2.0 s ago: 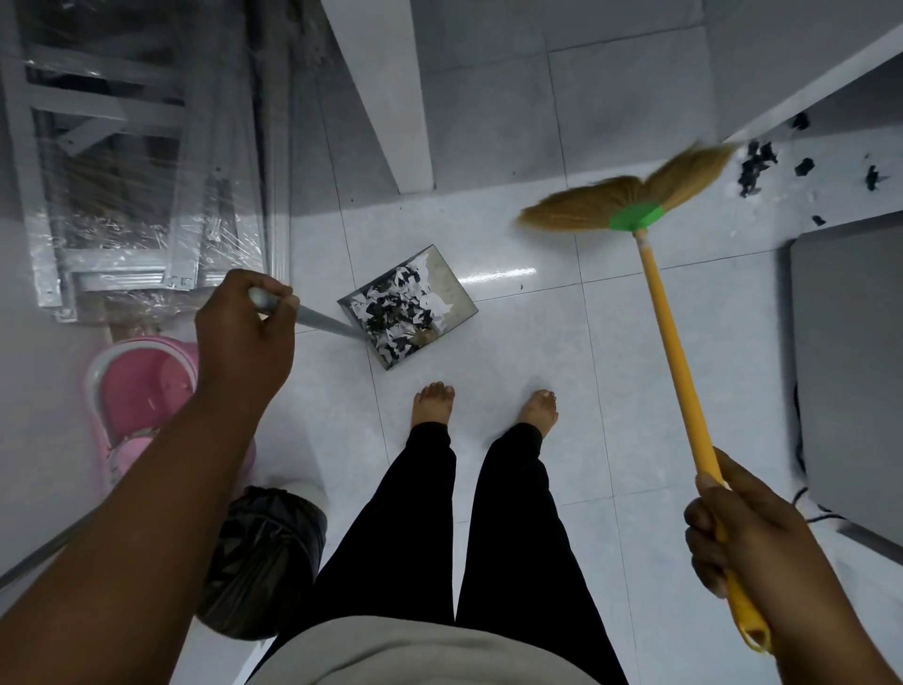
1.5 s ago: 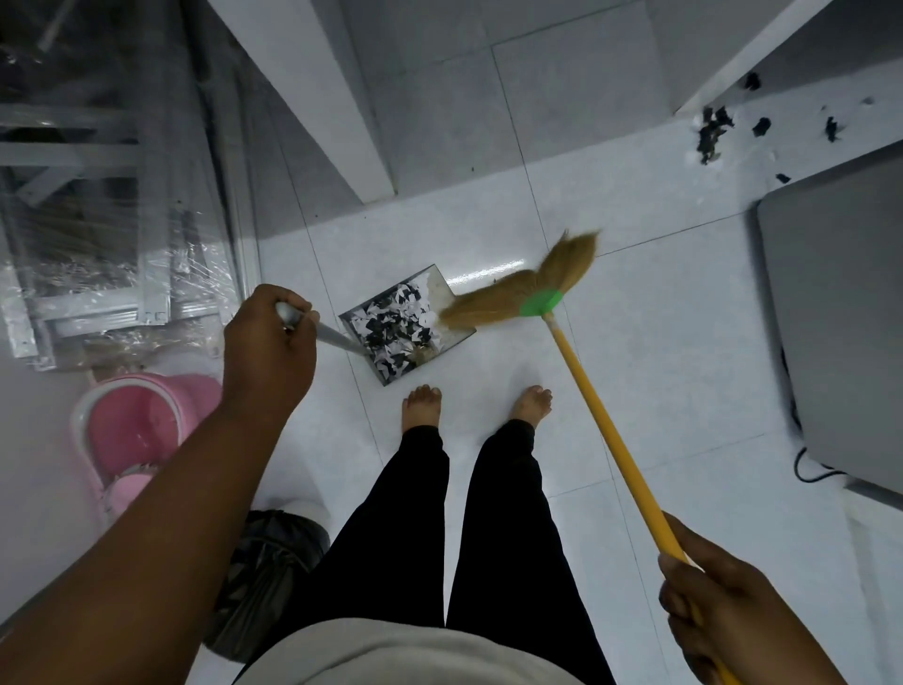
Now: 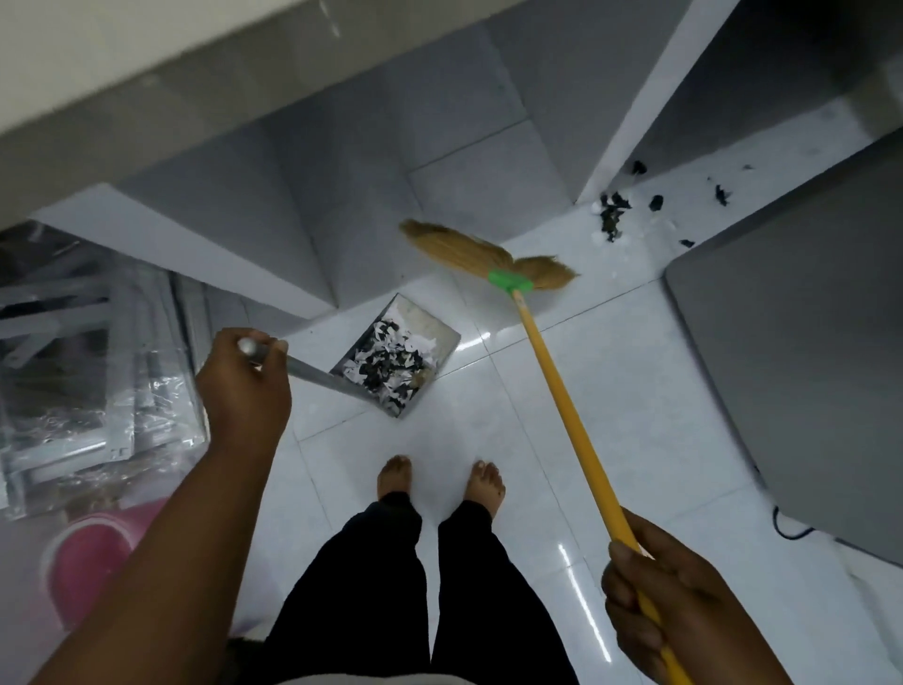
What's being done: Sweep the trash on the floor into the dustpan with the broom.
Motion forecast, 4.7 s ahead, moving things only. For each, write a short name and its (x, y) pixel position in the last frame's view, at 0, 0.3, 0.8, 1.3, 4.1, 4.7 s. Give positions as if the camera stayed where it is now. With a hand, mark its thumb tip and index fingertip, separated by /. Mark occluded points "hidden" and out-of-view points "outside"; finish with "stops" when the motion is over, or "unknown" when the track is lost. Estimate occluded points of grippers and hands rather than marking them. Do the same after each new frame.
straw broom with yellow handle: (545, 357) (618, 317) (754, 168) (895, 41) (755, 79) outside
gray long-handled dustpan: (394, 357) (463, 292) (564, 192) (662, 137) (638, 94) (646, 98)
left hand: (281, 340)/(269, 341) (363, 262)/(354, 259) (499, 153)/(492, 147) (601, 113)/(598, 104) (621, 119)/(619, 105) (623, 104)/(615, 99)
right hand: (607, 547)/(592, 510) (638, 500)/(631, 466) (722, 315)/(725, 298) (845, 143)/(832, 160) (752, 149)/(752, 136) outside/(884, 91)

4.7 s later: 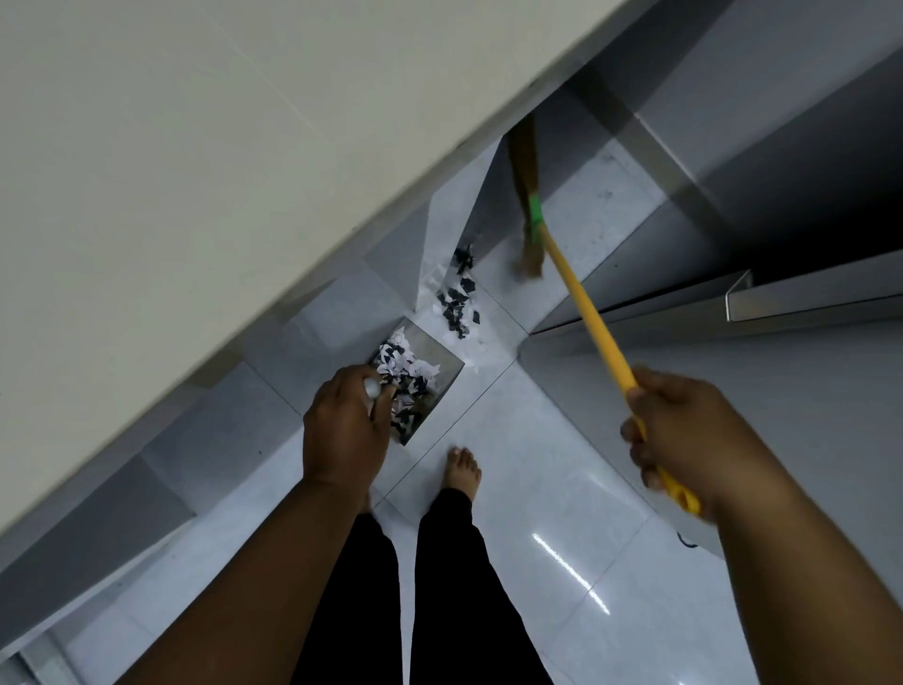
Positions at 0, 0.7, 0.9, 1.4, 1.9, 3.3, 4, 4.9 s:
straw broom with yellow handle: (566, 273) (531, 301) (532, 346) (491, 450) (503, 518) (509, 498) (502, 497) (443, 583)
gray long-handled dustpan: (409, 377) (422, 377) (425, 380) (360, 453) (332, 484) (285, 485) (298, 478) (300, 494)
pile of black and white paper scraps: (459, 299) (460, 305) (460, 317) (425, 379) (412, 413) (412, 413) (412, 413) (314, 459)
left hand: (387, 390)/(376, 392) (382, 388)/(372, 386) (372, 398)/(362, 396) (285, 458)/(277, 458) (227, 501)/(215, 503) (178, 495)/(170, 493) (191, 480)/(186, 477) (196, 489)/(189, 484)
right hand: (634, 390)/(618, 374) (578, 379)/(574, 368) (599, 438)/(587, 422) (553, 573)/(542, 542) outside/(547, 649) (569, 621)/(557, 600) (591, 659)/(575, 634) outside

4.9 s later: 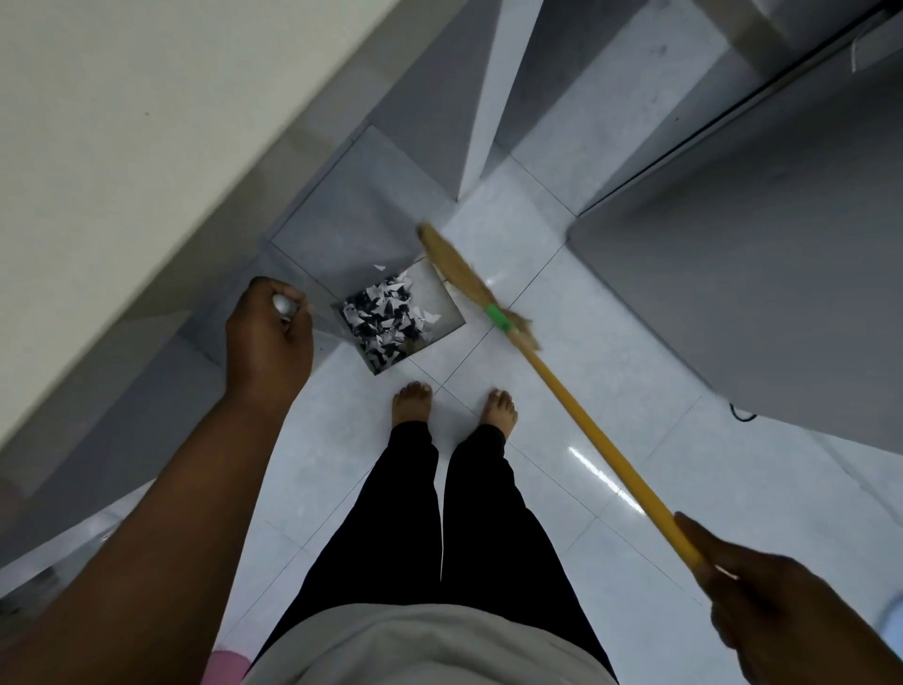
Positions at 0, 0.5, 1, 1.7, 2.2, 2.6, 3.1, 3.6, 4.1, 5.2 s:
straw broom with yellow handle: (543, 373) (531, 363) (515, 362) (472, 313) (423, 367) (376, 382) (408, 400) (380, 499) (441, 379) (481, 493)
gray long-handled dustpan: (394, 316) (358, 332) (350, 341) (313, 411) (283, 444) (257, 489) (247, 520) (252, 561) (266, 532) (317, 521)
pile of black and white paper scraps: (388, 318) (357, 335) (354, 342) (319, 406) (304, 425) (287, 458) (282, 481) (288, 516) (299, 489) (332, 480)
left hand: (300, 309)/(295, 303) (260, 354)/(254, 346) (250, 372)/(243, 364) (209, 472)/(193, 476) (172, 511)/(159, 525) (184, 555)/(174, 563) (154, 614)/(139, 627) (167, 650)/(148, 662) (177, 626)/(165, 627) (214, 586)/(203, 594)
right hand: (694, 563)/(661, 517) (592, 475)/(580, 461) (678, 537)/(644, 502) (550, 378)/(539, 353) (580, 411)/(541, 411) (465, 410)/(452, 392) (572, 447)/(541, 440) (539, 545)/(508, 530) (569, 454)/(543, 432) outside/(644, 663)

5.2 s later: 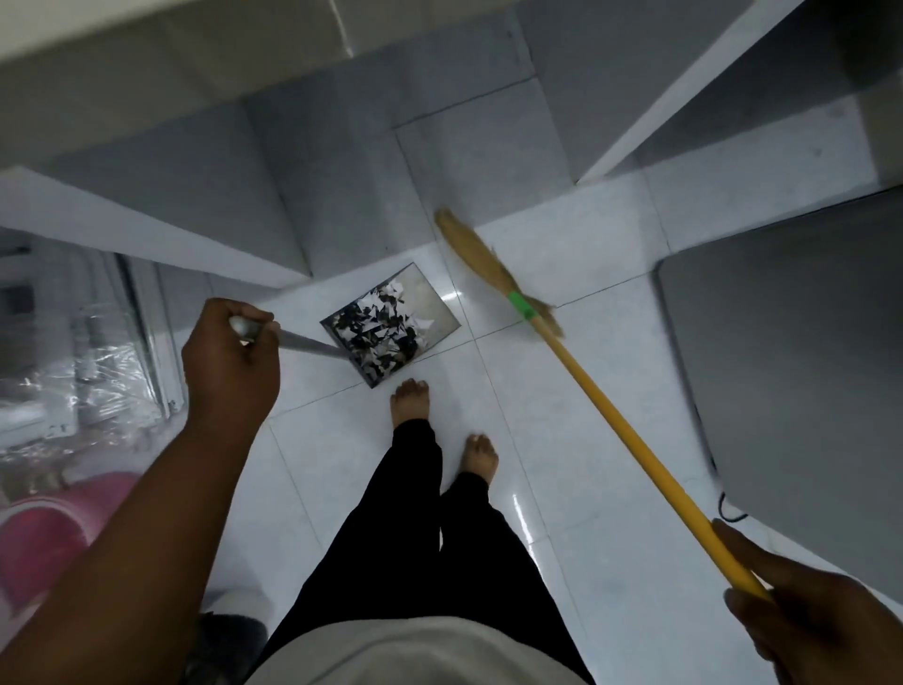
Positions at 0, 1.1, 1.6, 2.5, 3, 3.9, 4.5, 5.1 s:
straw broom with yellow handle: (571, 364) (452, 489) (421, 598) (271, 538) (245, 542) outside outside outside
gray long-handled dustpan: (387, 325) (270, 488) (248, 538) (137, 644) (114, 660) outside outside outside
pile of black and white paper scraps: (380, 329) (264, 494) (243, 543) (138, 656) (115, 670) outside outside outside
left hand: (266, 326)/(262, 320) (160, 532)/(148, 530) (158, 582)/(148, 583) outside outside outside outside outside
right hand: (714, 617)/(691, 571) outside outside (354, 618)/(356, 579) (372, 654)/(362, 587) outside outside outside

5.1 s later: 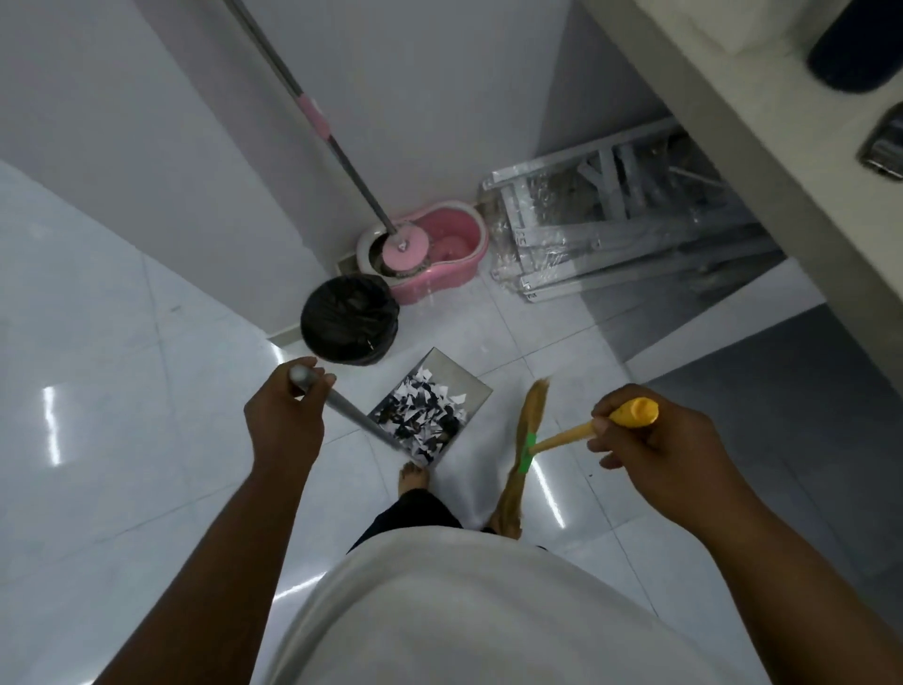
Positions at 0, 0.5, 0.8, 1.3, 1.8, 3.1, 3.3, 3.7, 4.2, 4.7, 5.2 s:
straw broom with yellow handle: (557, 441) (512, 397) (511, 351) (512, 332) (521, 320) (426, 294) (401, 296) (381, 309) (366, 298) (360, 317) (349, 316)
gray long-handled dustpan: (426, 410) (382, 397) (395, 376) (413, 355) (410, 354) (300, 311) (263, 301) (240, 277) (263, 285) (272, 287) (274, 287)
pile of black and white paper scraps: (422, 414) (367, 395) (380, 368) (406, 343) (404, 343) (284, 310) (246, 304) (205, 263) (238, 269) (265, 275) (266, 277)
left hand: (326, 374)/(320, 368) (338, 386)/(332, 385) (354, 365)/(353, 363) (380, 340)/(377, 337) (367, 342)/(363, 340) (182, 257)/(172, 259) (174, 253)/(163, 259) (253, 303)/(250, 297) (326, 346)/(329, 337) (349, 334)/(334, 314) (335, 323)/(321, 312)
right hand: (597, 423)/(597, 427) (563, 394)/(557, 390) (557, 354)/(549, 353) (519, 353)/(520, 350) (574, 343)/(567, 334) (496, 261)/(487, 239) (471, 265)/(458, 247) (443, 288)/(428, 272) (421, 274)/(415, 260) (414, 298)/(406, 291) (402, 296)/(396, 290)

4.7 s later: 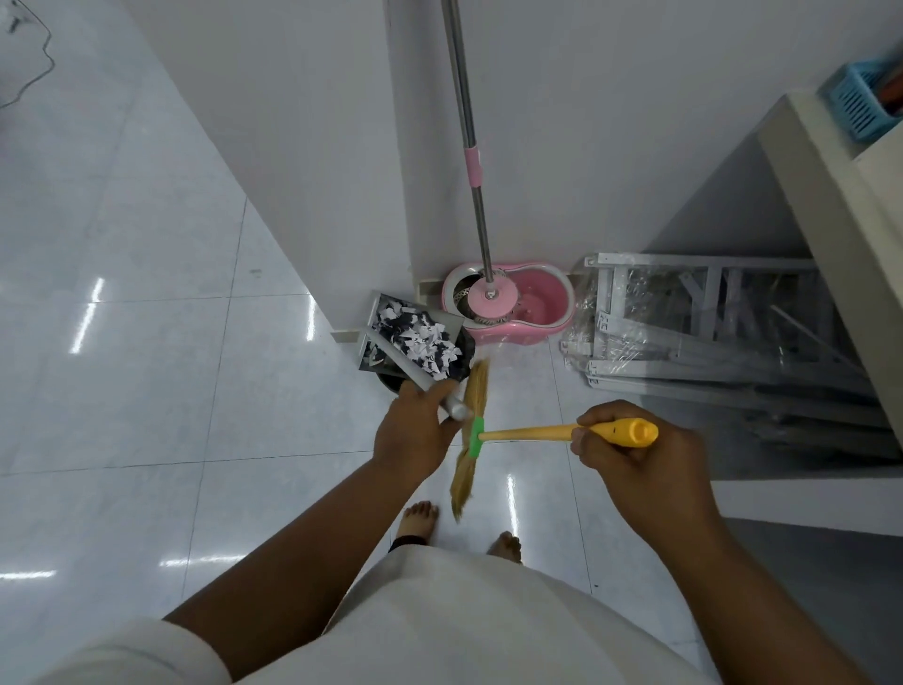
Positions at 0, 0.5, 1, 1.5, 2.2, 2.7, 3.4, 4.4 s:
straw broom with yellow handle: (518, 434) (503, 425) (519, 442) (554, 436) (559, 453) (553, 457) (550, 460) (552, 453)
gray long-handled dustpan: (408, 339) (408, 338) (418, 340) (447, 353) (421, 344) (416, 330) (423, 328) (432, 327)
pile of black and white paper scraps: (422, 340) (419, 340) (448, 359) (523, 403) (493, 410) (498, 427) stops
left hand: (466, 412)/(454, 383) (454, 394)/(442, 375) (449, 427)/(449, 432) (467, 473)/(464, 477) (460, 483)/(454, 496) (462, 502)/(452, 512) (477, 517)/(465, 523) (479, 516)/(462, 520)
right hand: (579, 435)/(580, 432) (565, 426)/(565, 422) (572, 441)/(574, 443) (617, 430)/(615, 418) (622, 448)/(623, 439) (615, 448)/(615, 439) (615, 442)/(611, 434) (618, 438)/(613, 428)

